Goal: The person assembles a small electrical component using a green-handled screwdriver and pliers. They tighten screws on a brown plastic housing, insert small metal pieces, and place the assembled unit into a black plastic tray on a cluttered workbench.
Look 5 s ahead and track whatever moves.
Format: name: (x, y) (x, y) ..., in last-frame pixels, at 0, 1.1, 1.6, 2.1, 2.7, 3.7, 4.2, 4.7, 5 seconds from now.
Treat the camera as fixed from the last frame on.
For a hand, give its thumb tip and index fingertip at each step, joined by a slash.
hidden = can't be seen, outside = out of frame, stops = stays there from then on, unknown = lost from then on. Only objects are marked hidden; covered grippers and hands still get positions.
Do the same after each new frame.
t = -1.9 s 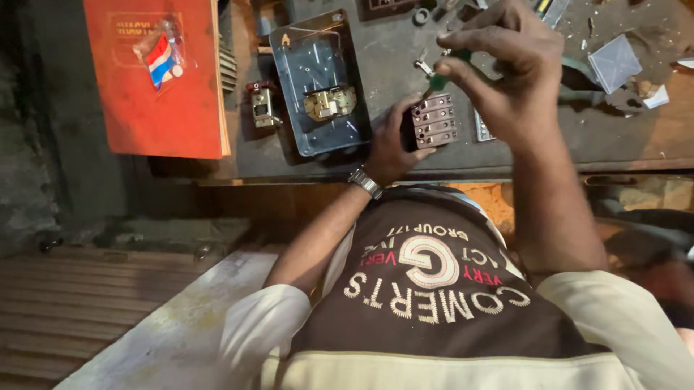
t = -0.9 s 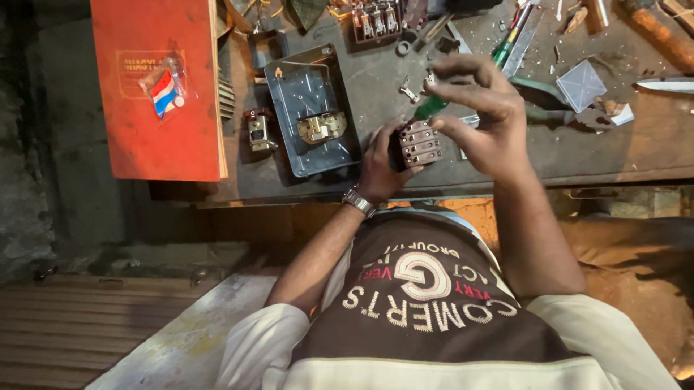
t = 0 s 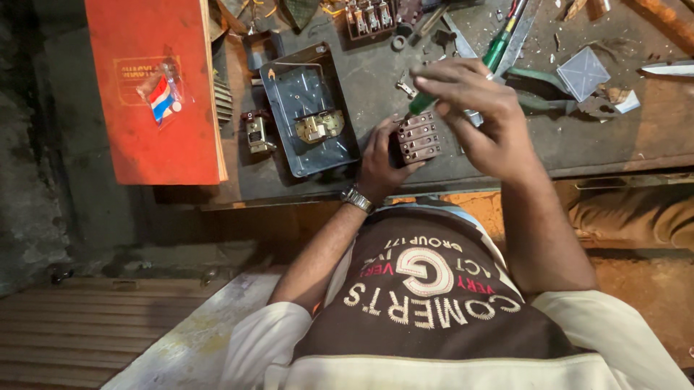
green-handled screwdriver: (421, 103) (536, 49) (540, 79) (555, 71) stops
brown plastic housing: (418, 139) (414, 137) (407, 134) (387, 134) (379, 132) (396, 136) (407, 132) (409, 131) (414, 135)
left hand: (421, 163)/(396, 122) (419, 163)/(396, 123) (415, 158)/(385, 123) (359, 142)/(384, 132) (340, 140)/(381, 115) (364, 150)/(397, 116) (371, 139)/(408, 117) (376, 138)/(411, 116) (382, 144)/(414, 122)
right hand: (433, 114)/(424, 84) (559, 66)/(579, 58) (542, 115)/(549, 109) (464, 123)/(458, 112) (449, 137)/(451, 132) (429, 151)/(422, 135) (446, 156)/(434, 136) (442, 152)/(431, 129) (437, 146)/(441, 136)

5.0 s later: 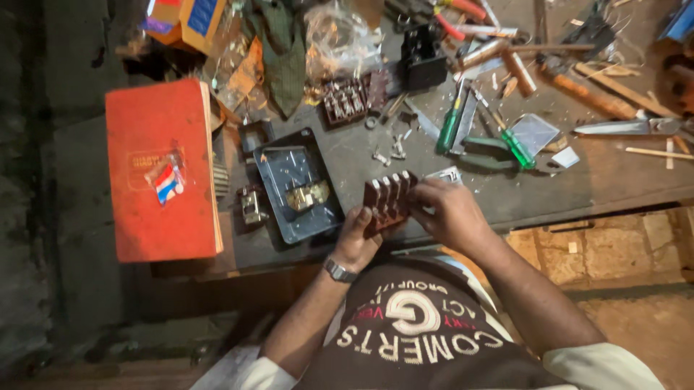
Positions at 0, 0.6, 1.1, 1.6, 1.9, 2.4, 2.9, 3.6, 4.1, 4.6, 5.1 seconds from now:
green-handled screwdriver: (510, 141) (510, 141) (510, 141) (510, 141) (510, 141) (510, 141) (510, 141) (510, 141) (510, 141) (499, 139) (520, 192)
brown plastic housing: (390, 202) (410, 206) (416, 215) (414, 211) (413, 213) (413, 219) (415, 219) (404, 213) (404, 213) (403, 209) (410, 208)
left hand: (365, 211)/(391, 190) (412, 241)/(389, 192) (418, 238)/(398, 196) (392, 205)/(387, 193) (393, 207)/(383, 189) (390, 217)/(381, 196) (392, 219)/(391, 197) (393, 212)/(390, 199) (383, 206)/(380, 195) (377, 203)/(375, 195) (387, 203)/(384, 196)
right hand: (410, 208)/(411, 200) (419, 204)/(412, 199) (428, 201)/(410, 198) (412, 203)/(404, 199) (414, 206)/(406, 200) (410, 211)/(405, 204) (414, 213)/(413, 201) (403, 209)/(408, 200) (415, 193)/(421, 188) (512, 168)/(516, 153) (514, 197)/(525, 180)

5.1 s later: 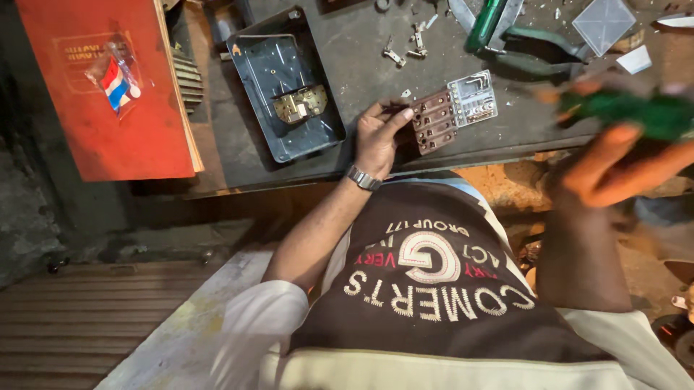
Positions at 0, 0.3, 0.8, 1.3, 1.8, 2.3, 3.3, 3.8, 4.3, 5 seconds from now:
green-handled screwdriver: (602, 108) (503, 125) (501, 113) (505, 110) (483, 117) (469, 110) (470, 80) (486, 67) (500, 55) (470, 91)
left hand: (406, 113)/(403, 103) (408, 113)/(406, 103) (410, 112)/(409, 102) (411, 111)/(410, 102) (411, 113)/(411, 103) (411, 112)/(410, 103) (414, 101)/(414, 92) (417, 81)/(405, 70) (419, 88)/(419, 75) (411, 106)/(409, 99)
right hand: (604, 116)/(628, 91) (515, 135)/(546, 103) (521, 126)/(553, 83) (527, 122)/(561, 91) (500, 116)/(519, 103) (498, 117)/(492, 97) (498, 81)/(495, 48) unknown

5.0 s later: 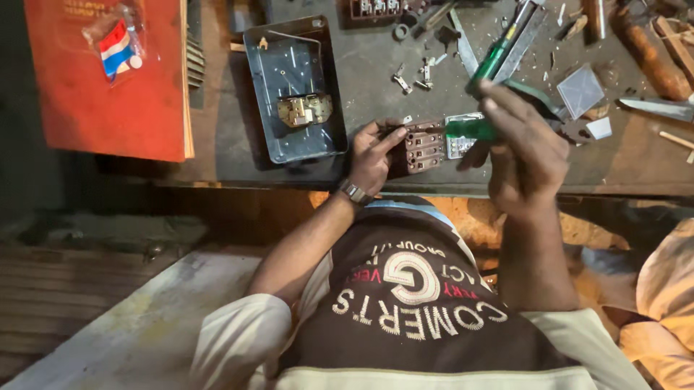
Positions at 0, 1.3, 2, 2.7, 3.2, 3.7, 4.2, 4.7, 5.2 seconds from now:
green-handled screwdriver: (464, 129) (476, 119) (483, 135) (433, 130) (414, 129) (511, 40) (634, 70) (645, 88) (691, 74)
brown plastic housing: (424, 146) (426, 144) (419, 135) (406, 134) (402, 136) (406, 135) hidden hidden hidden
left hand: (400, 133)/(399, 126) (405, 128)/(402, 118) (400, 130)/(393, 108) (399, 166)/(399, 124) (396, 167)/(392, 122) (400, 165)/(386, 120) (396, 163)/(370, 123) (366, 161)/(368, 158) (352, 144)/(360, 136)
right hand: (497, 133)/(487, 107) (513, 118)/(496, 107) (499, 137)/(530, 111) (437, 129)/(439, 103) (422, 130)/(417, 109) (537, 45)/(551, 17) (657, 87)/outside (639, 109)/(680, 105) (681, 95)/outside

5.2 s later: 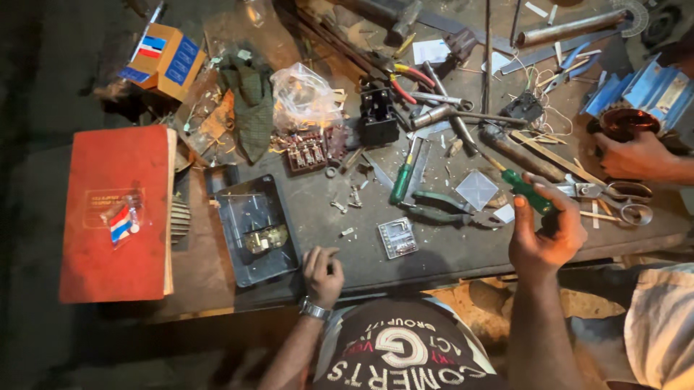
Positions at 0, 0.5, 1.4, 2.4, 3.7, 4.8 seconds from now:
green-handled screwdriver: (517, 182) (529, 159) hidden hidden hidden hidden
small clear box of screws: (398, 237) (398, 237) (398, 237) (412, 235) (382, 184) (374, 183)
left hand: (330, 256)/(335, 250) (329, 252)/(329, 248) (326, 252)/(327, 247) (413, 270)/(397, 217) (350, 209)/(348, 202) (234, 262)/(225, 254)
right hand: (519, 194)/(537, 187) (531, 175)/(549, 162) (520, 112)/(529, 88) (481, 211)/(480, 199) (392, 212)/(399, 179) (329, 255)/(325, 238)

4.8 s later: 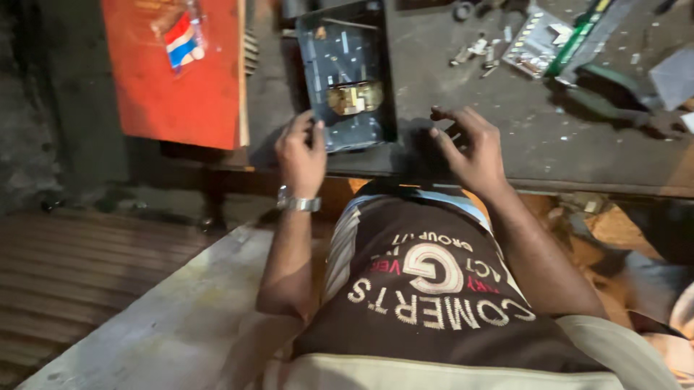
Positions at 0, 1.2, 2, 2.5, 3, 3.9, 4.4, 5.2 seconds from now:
thin bent metal wire: hidden hidden hidden (479, 73) (451, 136) (430, 138) (437, 131) (434, 134)
left hand: (318, 120)/(308, 108) (324, 91)/(326, 76) (325, 95)/(328, 71) (364, 123)/(357, 105) (443, 141)/(446, 126) (424, 136)/(426, 133) (430, 126)/(431, 117) (415, 129)/(401, 104)
right hand: (435, 132)/(436, 110) (464, 139)/(465, 130) (519, 40)/(528, 23) (486, 68)/(493, 63) (457, 140)/(450, 125) (438, 145)/(435, 138) (444, 138)/(440, 126) (445, 136)/(449, 116)

